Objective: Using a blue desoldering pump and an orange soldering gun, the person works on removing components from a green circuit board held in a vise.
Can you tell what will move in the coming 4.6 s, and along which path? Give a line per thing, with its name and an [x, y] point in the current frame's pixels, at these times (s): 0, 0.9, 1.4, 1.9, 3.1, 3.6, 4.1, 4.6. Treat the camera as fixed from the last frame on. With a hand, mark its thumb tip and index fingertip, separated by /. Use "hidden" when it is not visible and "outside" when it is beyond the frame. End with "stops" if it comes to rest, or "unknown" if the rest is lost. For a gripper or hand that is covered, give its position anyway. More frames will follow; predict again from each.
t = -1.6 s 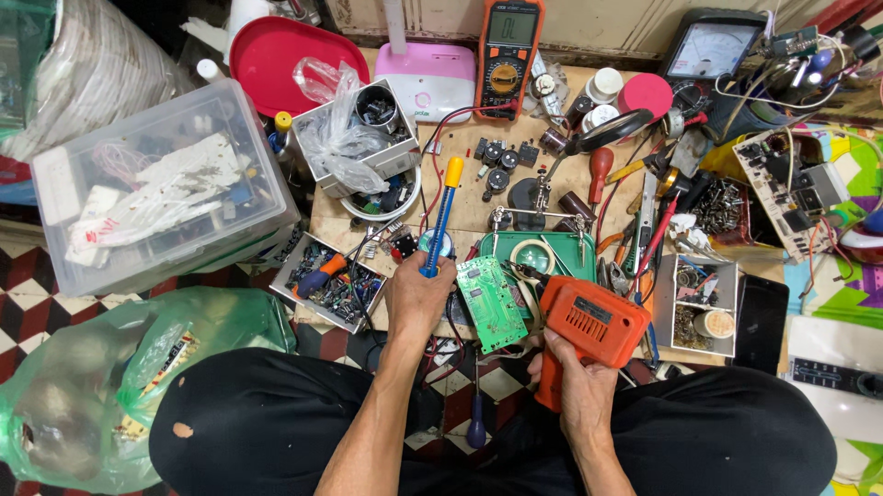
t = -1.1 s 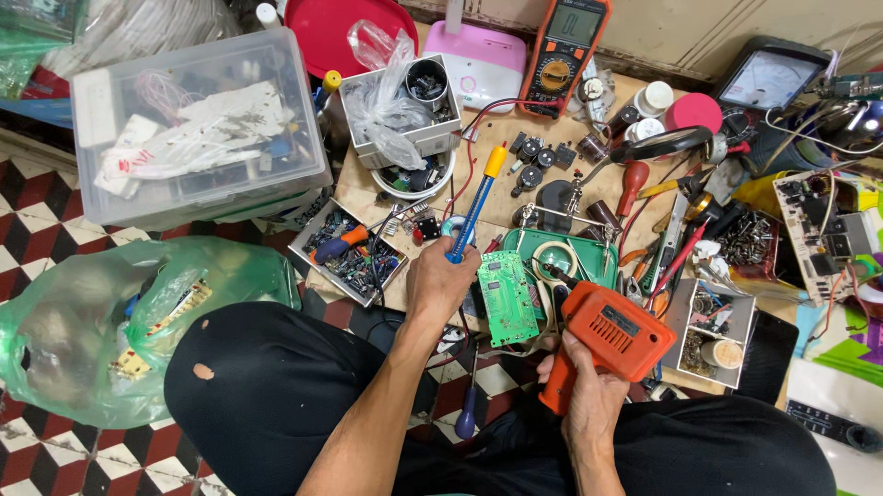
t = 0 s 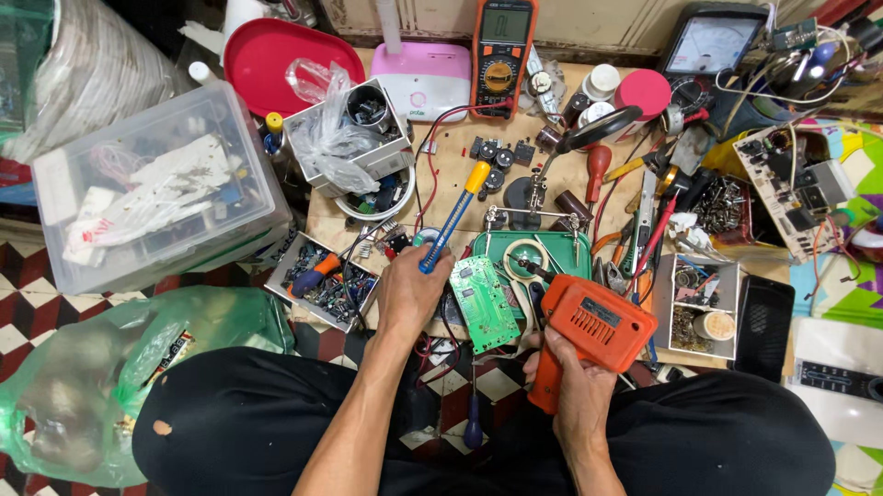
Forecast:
blue desoldering pump with yellow cap: [428, 265] [441, 264] [441, 262] [422, 262] [433, 277] [429, 270] [453, 301] [470, 351]
orange soldering gun: [592, 328] [598, 324] [597, 321] [595, 322] [571, 326] [577, 327] [581, 320] [571, 320]
left hand: [450, 255]/[445, 266] [474, 268]/[462, 264] [475, 267]/[465, 267] [448, 252]/[447, 264] [458, 277]/[454, 275] [453, 268]/[446, 271] [486, 296]/[466, 285] [501, 341]/[493, 349]
right hand: [554, 331]/[552, 326] [561, 324]/[554, 322] [562, 321]/[554, 320] [560, 322]/[553, 318] [536, 330]/[527, 343] [542, 330]/[532, 344] [534, 328]/[527, 335] [516, 332]/[514, 344]

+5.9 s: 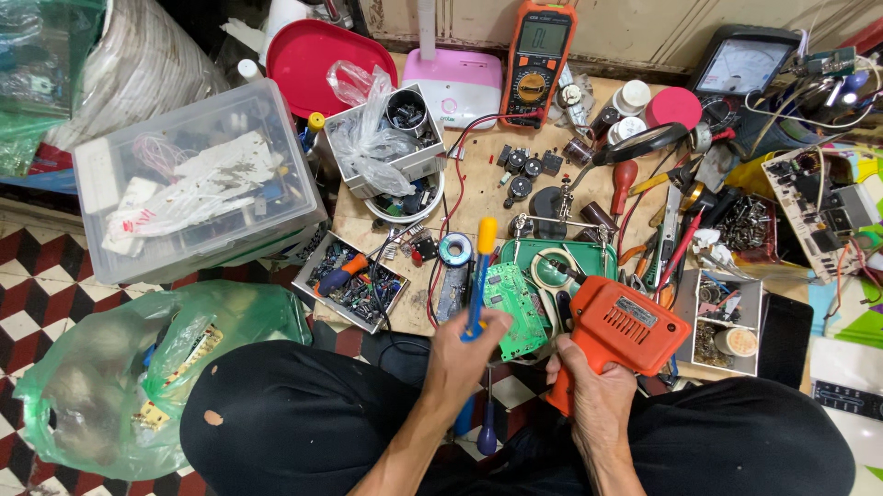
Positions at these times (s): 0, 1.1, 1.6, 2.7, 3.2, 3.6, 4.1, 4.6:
blue desoldering pump with yellow cap: [472, 329] [477, 274] [476, 277] [475, 276] [476, 277] [477, 278] [477, 277] [464, 275]
orange soldering gun: [620, 331] [601, 329] stops
left hand: [506, 320]/[509, 326] [495, 268]/[491, 271] [495, 269]/[490, 275] [495, 270]/[490, 275] [497, 269]/[491, 272] [496, 269]/[489, 275] [499, 270]/[490, 275] [480, 263]/[477, 273]

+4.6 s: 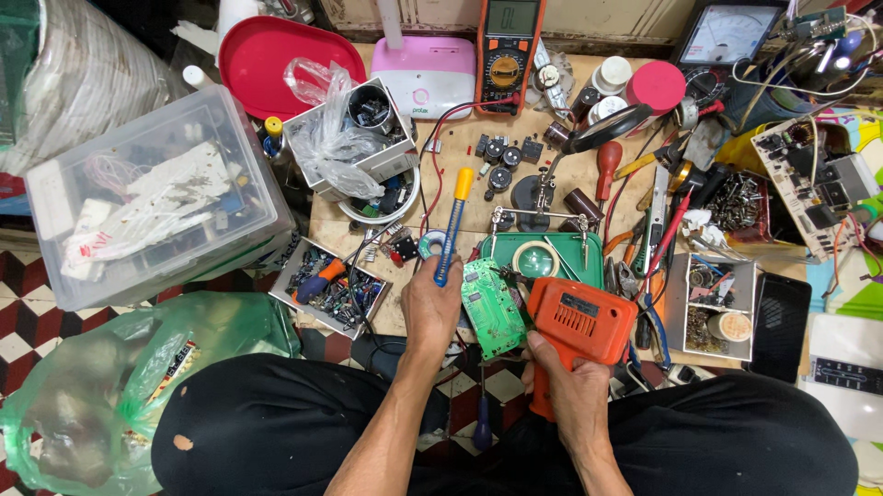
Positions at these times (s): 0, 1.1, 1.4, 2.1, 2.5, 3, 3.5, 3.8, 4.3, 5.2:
blue desoldering pump with yellow cap: [441, 276] [445, 277] [444, 277] [336, 261] [348, 234] [401, 257] [510, 427] [493, 391] [473, 364] [476, 382]
orange soldering gun: [577, 325] [581, 325] [582, 328] [580, 326] [579, 325] [581, 328] [681, 348] [670, 356] [687, 360] [675, 340]
left hand: [457, 263]/[456, 272] [465, 267]/[469, 266] [466, 268]/[469, 266] [332, 220]/[356, 230] [338, 204]/[376, 196] [431, 233]/[434, 226] [558, 420]/[543, 418] [519, 381]/[508, 387] [485, 373]/[501, 312] [444, 356]/[453, 375]
right hand: [536, 335]/[528, 354] [540, 336]/[534, 351] [542, 337]/[534, 359] [541, 337]/[533, 361] [539, 336]/[531, 355] [540, 338]/[535, 355] [617, 349]/[599, 360] [610, 365]/[613, 363] [646, 377]/[611, 365] [610, 364]/[600, 360]

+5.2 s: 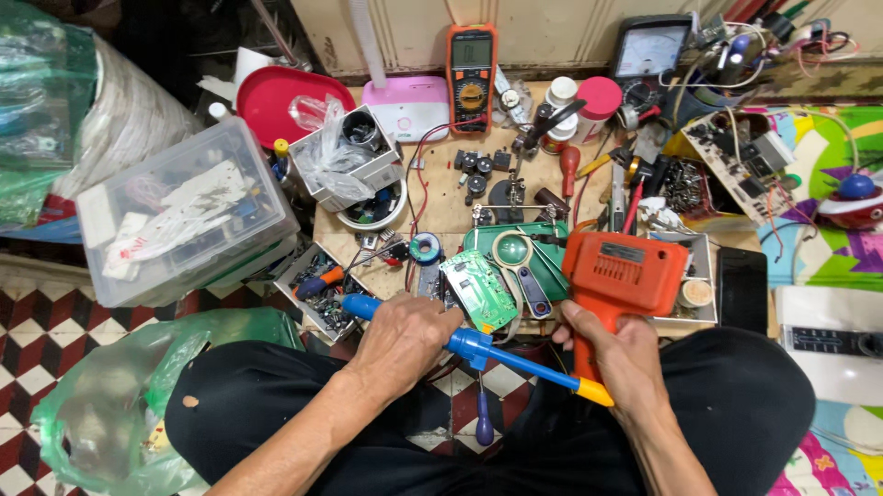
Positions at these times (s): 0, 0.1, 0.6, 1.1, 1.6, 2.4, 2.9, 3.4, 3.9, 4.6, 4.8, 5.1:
blue desoldering pump with yellow cap: [458, 342] [458, 344] [481, 346] [373, 216] [376, 192] [376, 197] [375, 197] [375, 197] [373, 199] stops
orange soldering gun: [618, 280] [620, 283] [585, 274] [584, 282] [558, 289] [551, 285] stops
left hand: [429, 322]/[437, 335] [434, 326]/[437, 335] [469, 336]/[478, 344] [391, 222]/[395, 218] [385, 168]/[386, 173] [393, 175]/[394, 181] [391, 175]/[393, 182] [392, 176]/[392, 182] [389, 177]/[389, 182] [384, 179]/[385, 183] stops
right hand: [567, 306]/[562, 308] [569, 304]/[566, 305] [535, 290]/[529, 303] [540, 302]/[543, 313] [523, 302]/[518, 325] [519, 297]/[515, 320] stops

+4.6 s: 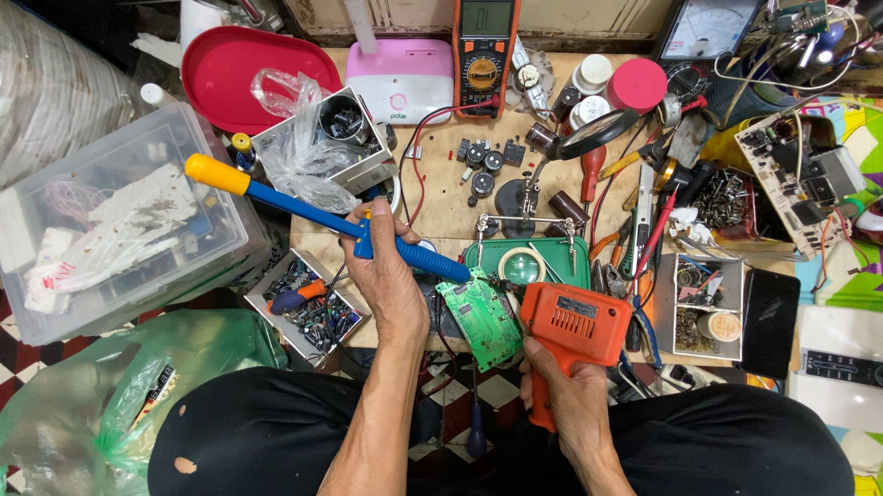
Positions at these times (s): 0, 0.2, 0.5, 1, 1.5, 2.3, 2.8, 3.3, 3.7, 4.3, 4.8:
blue desoldering pump with yellow cap: [357, 233] [356, 233] [356, 235] [355, 239] [386, 242] [353, 271] [473, 407] [395, 327] [313, 304] [85, 205] [134, 180]
orange soldering gun: [571, 329] [571, 329] [572, 329] [572, 329] [570, 329] [629, 346] [766, 314] outside [732, 303] [726, 307] [718, 312]
left hand: [376, 206]/[376, 208] [374, 207]/[374, 209] [372, 209]/[374, 210] [372, 213]/[376, 217] [415, 216]/[417, 220] [406, 285]/[386, 251] [478, 431]/[512, 393] [415, 358]/[425, 308] [342, 324]/[336, 264] [112, 224]/[78, 156] [150, 199]/[124, 143]
right hand: [532, 341]/[524, 366] [532, 342]/[524, 366] [531, 341]/[525, 366] [532, 341]/[524, 368] [532, 341]/[524, 365] [582, 356]/[571, 355] [727, 336]/[716, 331] [863, 320]/[852, 310] [731, 320]/[704, 330] unknown

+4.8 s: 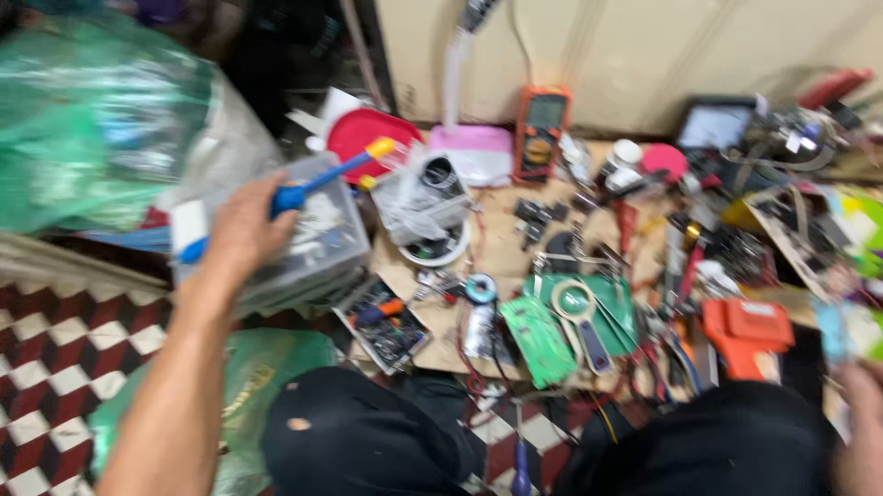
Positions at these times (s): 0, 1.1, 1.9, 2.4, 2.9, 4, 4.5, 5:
left hand: [290, 217]/[281, 176] [505, 344]/[491, 324] [484, 325]/[445, 291] [513, 323]/[513, 314] [521, 317]/[521, 317] [528, 316]/[528, 314] [517, 316]/[523, 319] [536, 314]/[532, 318]
right hand: [806, 363]/[812, 353] [517, 360]/[545, 319] [518, 359]/[545, 320] [522, 356]/[547, 318] [525, 356]/[550, 319] [528, 355]/[550, 319] [541, 279]/[543, 288] [537, 275]/[537, 285]

